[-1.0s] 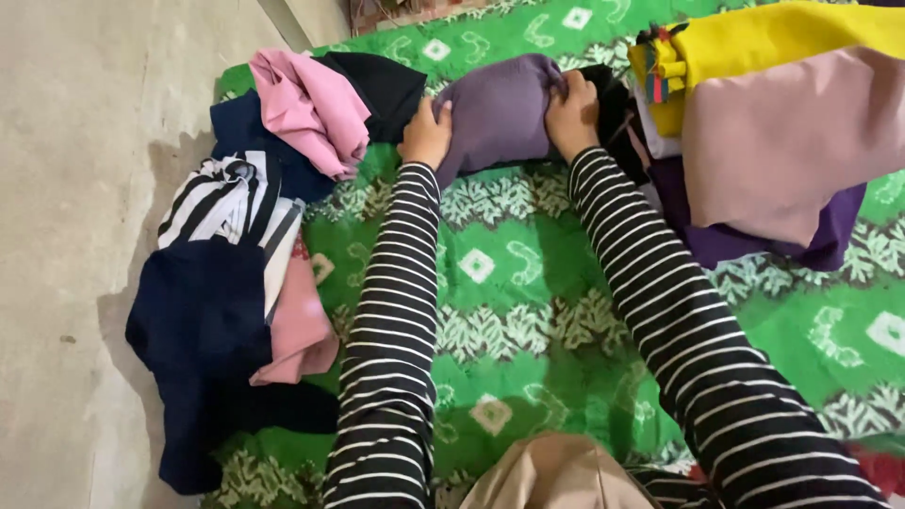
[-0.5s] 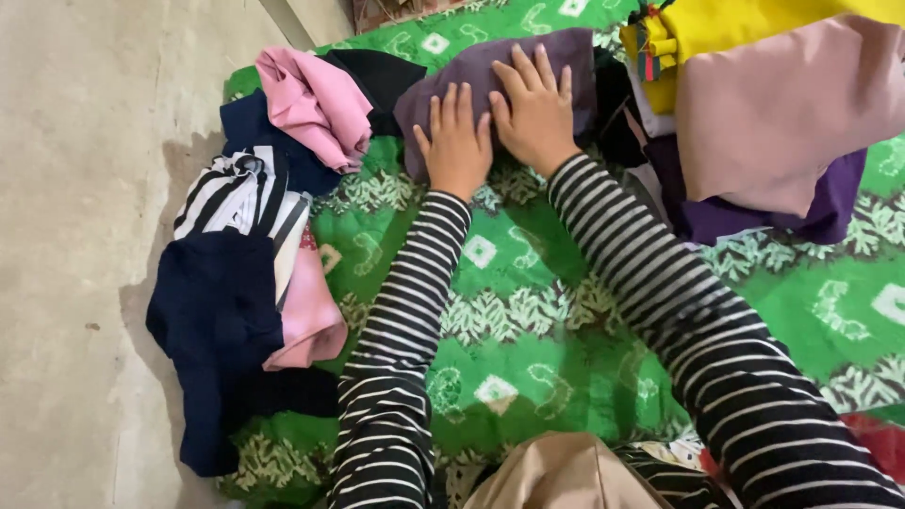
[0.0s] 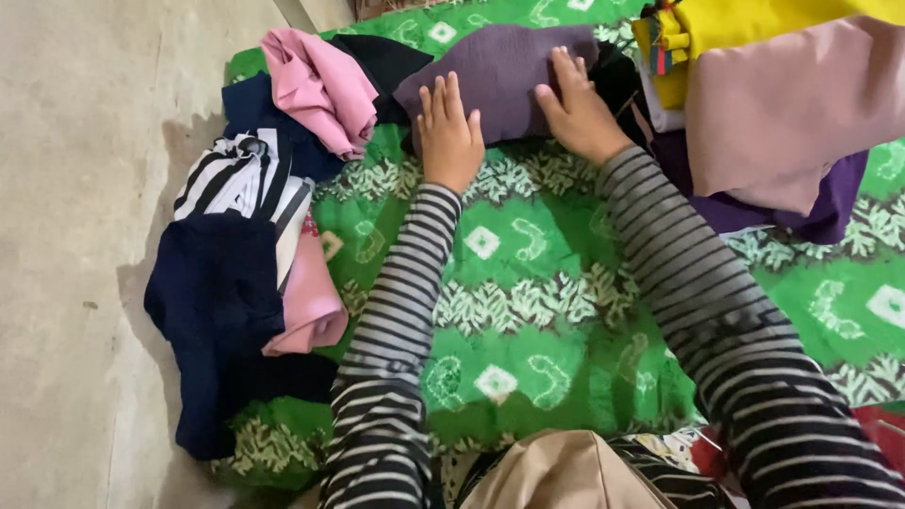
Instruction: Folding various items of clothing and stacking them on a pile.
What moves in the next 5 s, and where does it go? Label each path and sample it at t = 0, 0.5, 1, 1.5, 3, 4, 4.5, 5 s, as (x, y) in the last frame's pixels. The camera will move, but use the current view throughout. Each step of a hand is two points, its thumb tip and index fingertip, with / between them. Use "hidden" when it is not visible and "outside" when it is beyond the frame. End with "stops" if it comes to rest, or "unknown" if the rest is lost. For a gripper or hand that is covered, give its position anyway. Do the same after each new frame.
folded mauve garment: (501, 82) (493, 104) stops
navy blue garment: (212, 300) (212, 300) (212, 300) (212, 300) (212, 300) (380, 336) (532, 236) (565, 181)
left hand: (479, 115)/(454, 79) (491, 268)/(465, 232) (496, 276)/(463, 237) (510, 290)/(468, 235) (316, 264)/(295, 229) (547, 331)/(553, 321) (504, 280)/(518, 256) (419, 239)/(420, 231)
right hand: (540, 93)/(555, 55) (517, 268)/(518, 219) (523, 275)/(531, 225) (516, 282)/(528, 227) (520, 275)/(524, 229) (525, 315)/(505, 264) (619, 193)/(583, 199) (606, 222)/(644, 168)

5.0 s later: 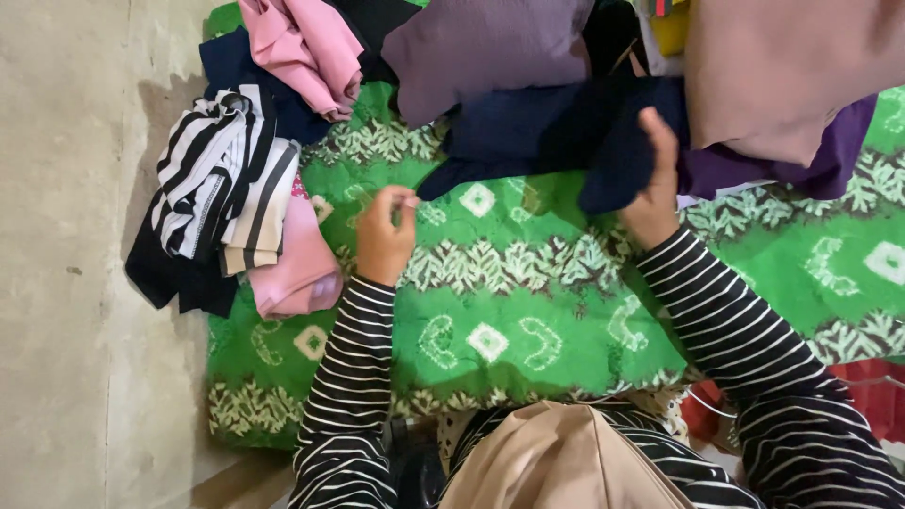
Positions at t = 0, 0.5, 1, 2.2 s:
navy blue garment: (566, 130) (520, 166) (506, 165) (506, 193)
left hand: (411, 200)/(412, 193) (454, 223)/(432, 175) (461, 234)/(462, 191) (463, 227)/(438, 207)
right hand: (605, 180)/(646, 121) (534, 243)/(515, 222) (538, 223)/(520, 207) (561, 233)/(535, 198)

